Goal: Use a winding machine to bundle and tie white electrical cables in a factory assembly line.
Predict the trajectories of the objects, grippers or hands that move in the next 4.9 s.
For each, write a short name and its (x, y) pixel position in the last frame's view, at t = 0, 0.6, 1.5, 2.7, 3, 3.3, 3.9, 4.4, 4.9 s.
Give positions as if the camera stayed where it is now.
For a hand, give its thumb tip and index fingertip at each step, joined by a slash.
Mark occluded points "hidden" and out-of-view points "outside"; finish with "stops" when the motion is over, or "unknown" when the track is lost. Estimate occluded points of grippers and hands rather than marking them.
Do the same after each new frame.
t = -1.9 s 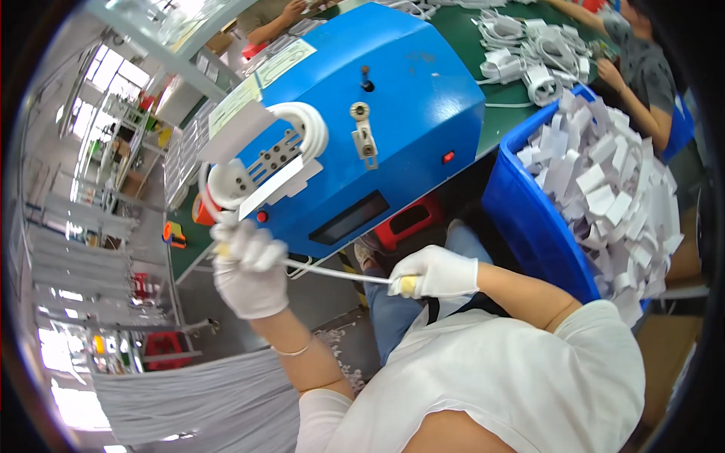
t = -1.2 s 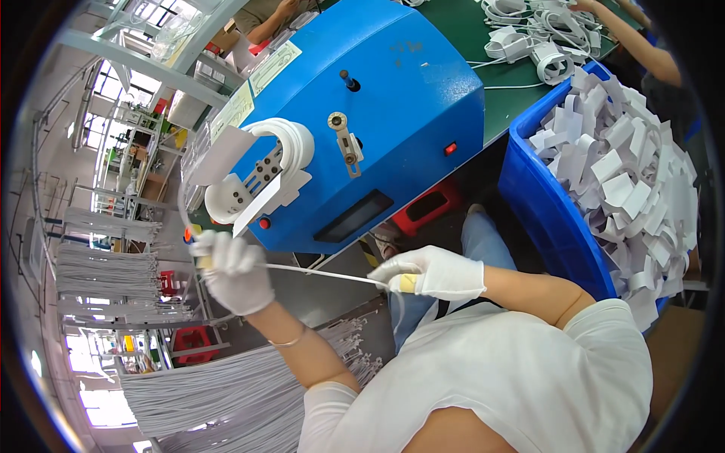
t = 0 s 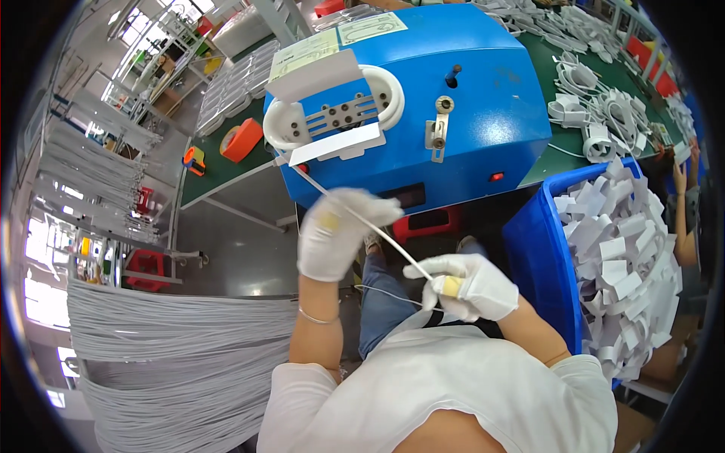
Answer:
white electrical cable: (323, 190) (333, 192) (460, 134) (481, 77) (492, 81) (500, 87) (493, 97) (476, 98) (432, 107)
left hand: (331, 198)/(360, 191) (421, 284)/(441, 240) (368, 314)/(361, 312) (370, 355)/(391, 364) (430, 323)/(450, 331) (419, 316)/(439, 327) (428, 309)/(443, 325) (465, 305)/(475, 313) (454, 302)/(465, 294)
right hand: (436, 282)/(415, 272) (471, 261)/(448, 245) (526, 147)/(529, 163) (569, 54)/(569, 59) (607, 74)/(604, 82) (611, 117)/(610, 120) (616, 176)/(617, 189) (561, 140)/(566, 160) (509, 117)/(511, 140)

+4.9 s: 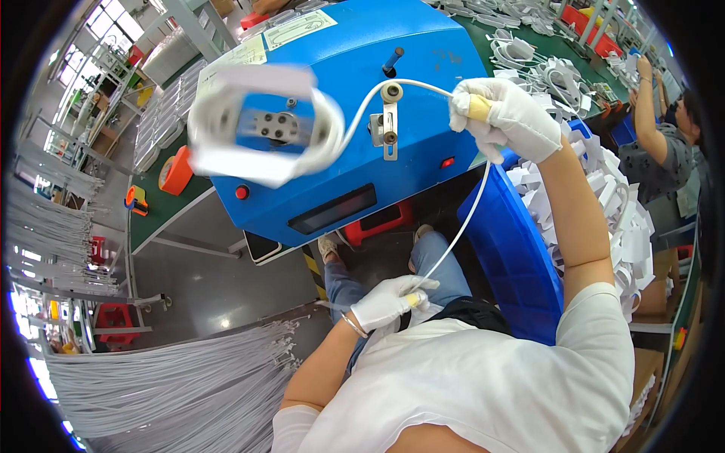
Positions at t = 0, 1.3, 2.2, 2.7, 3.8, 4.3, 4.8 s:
white electrical cable: (368, 100) (340, 98) (319, 98) (323, 100) (310, 105) (320, 102) (319, 97)
left hand: (425, 297)/(434, 286) (340, 198)/(346, 182) (288, 140)/(317, 120) (188, 208)/(201, 211) (119, 136)/(147, 100) outside (122, 31)/(171, 2)
right hand: (453, 97)/(458, 121) (447, 57)/(441, 54) (440, 78)/(436, 77) (411, 275)/(406, 271) (373, 268)/(358, 257) (316, 56)/(311, 65) (319, 53)/(319, 66)

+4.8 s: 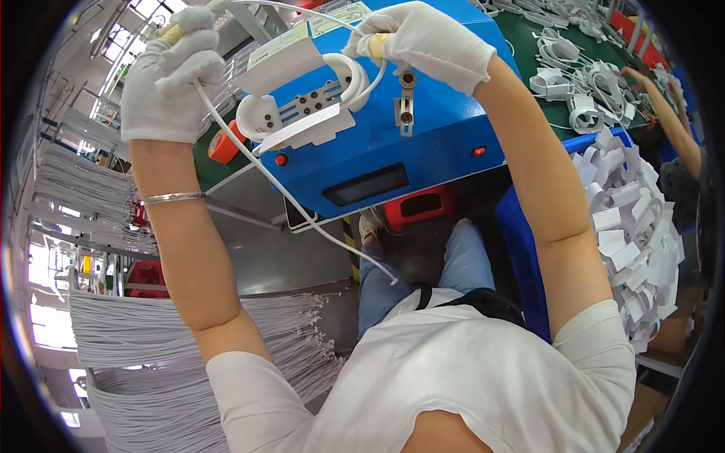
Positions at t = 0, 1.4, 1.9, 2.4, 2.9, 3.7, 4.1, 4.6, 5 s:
white electrical cable: (356, 82) (259, 132) (303, 114) (379, 83) (370, 82) (271, 126) (274, 121) (384, 82) (375, 79)
left hand: (180, 20)/outside (266, 184)/(279, 174) (431, 184)/(443, 179) (243, 57)/(267, 37) (232, 25)/(256, 5) (257, 185)/(267, 178) (352, 139)/(372, 140) (262, 83)/(288, 67) (258, 21)/(284, 9)
right hand: (356, 44)/(358, 54) (468, 174)/(462, 178) (496, 126)/(494, 133) outside outside (381, 165)/(350, 149) (414, 189)/(414, 195) (450, 20)/(440, 18) outside

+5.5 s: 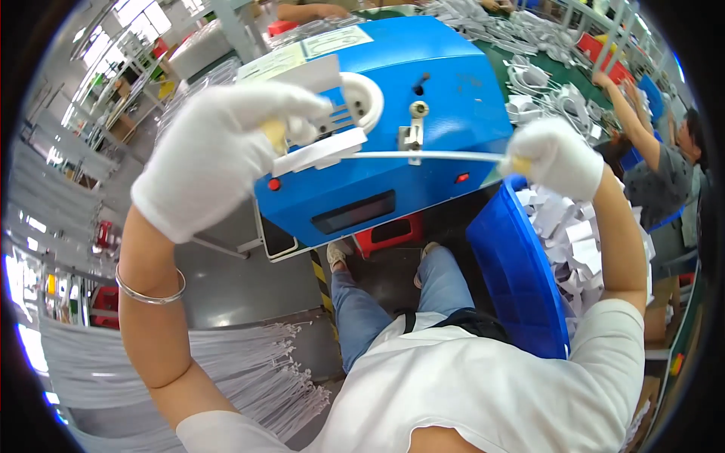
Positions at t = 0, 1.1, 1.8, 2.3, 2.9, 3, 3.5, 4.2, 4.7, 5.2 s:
white electrical cable: (372, 111) (373, 113) (368, 117) (377, 106) (291, 101) (299, 97) (333, 88) (324, 88) (297, 95) (304, 92)
left hand: (270, 130)/(304, 110) (267, 90)/(288, 62) (344, 35)/(356, 27) (242, 89)/(261, 80) (266, 114)/(265, 104) (287, 103)/(277, 94) (285, 106)/(282, 96) (279, 111)/(272, 105) (287, 111)/(287, 85) (289, 106)/(286, 87)
right hand: (512, 170)/(515, 169) (493, 91)/(493, 95) (416, 24)/(428, 32) (335, 15)/(330, 11) (345, 91)/(328, 76) (348, 92)/(331, 75) (306, 57)/(315, 66) (312, 64)/(315, 63) (334, 89)/(307, 86) (331, 83)/(312, 73)

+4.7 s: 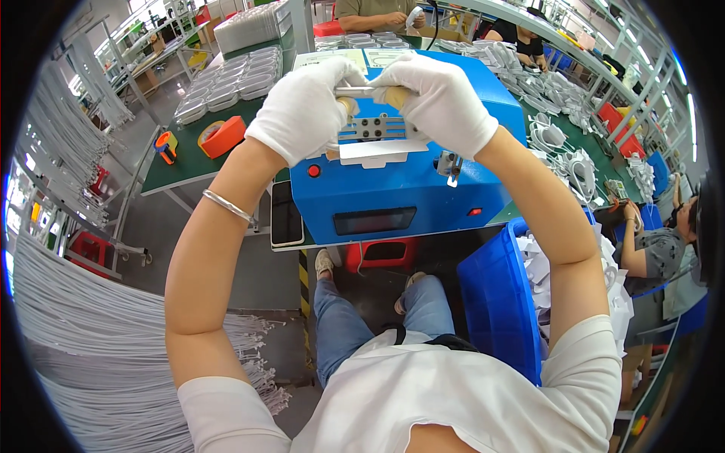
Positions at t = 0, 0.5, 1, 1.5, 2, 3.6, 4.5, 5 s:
white electrical cable: (360, 93) (363, 93) (362, 97) (320, 120) (317, 114) (410, 344) (411, 351) (419, 346)
white paper sleeve: (376, 134) (377, 133) (369, 135) (373, 129) (370, 125) (418, 352) (417, 361) (421, 358)
left hand: (346, 105)/(352, 82) (348, 101)/(350, 83) (350, 97)/(353, 83) (306, 134)/(305, 112) (344, 174)/(355, 166) (398, 337)/(395, 332) (398, 341)/(402, 335) (397, 333)/(402, 328)
right hand: (394, 98)/(373, 88) (393, 92)/(380, 79) (394, 112)/(382, 85) (394, 91)/(390, 85) (391, 90)/(385, 86) (424, 319)/(420, 316) (412, 332)/(421, 327) (418, 324)/(419, 333)

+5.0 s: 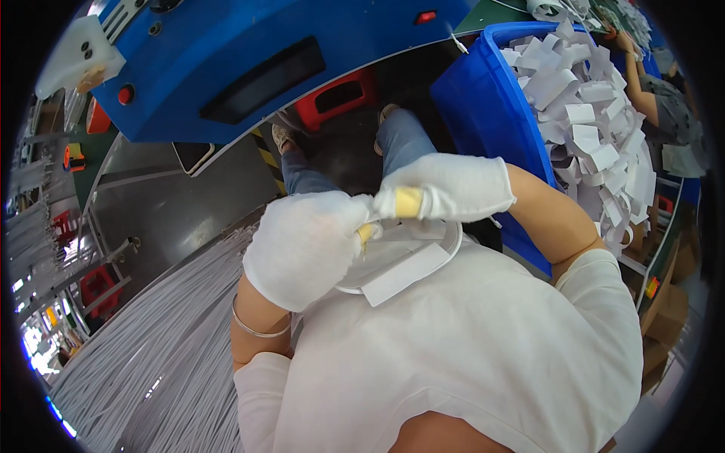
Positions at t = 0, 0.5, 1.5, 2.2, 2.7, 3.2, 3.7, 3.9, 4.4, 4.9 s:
white electrical cable: (397, 243) (403, 226) outside outside stops
white paper sleeve: (403, 263) (400, 259) (617, 4) outside hidden hidden hidden hidden hidden hidden
white paper sleeve: hidden hidden hidden (557, 42) outside outside (166, 2) (150, 26) (100, 62) (100, 62)
left hand: (359, 230)/(365, 220) (360, 218)/(356, 207) (351, 163)/(341, 132) (392, 117)/(389, 88) unknown
right hand: (384, 212)/(394, 214) (387, 198)/(393, 205) outside (574, 46)/(563, 34) unknown

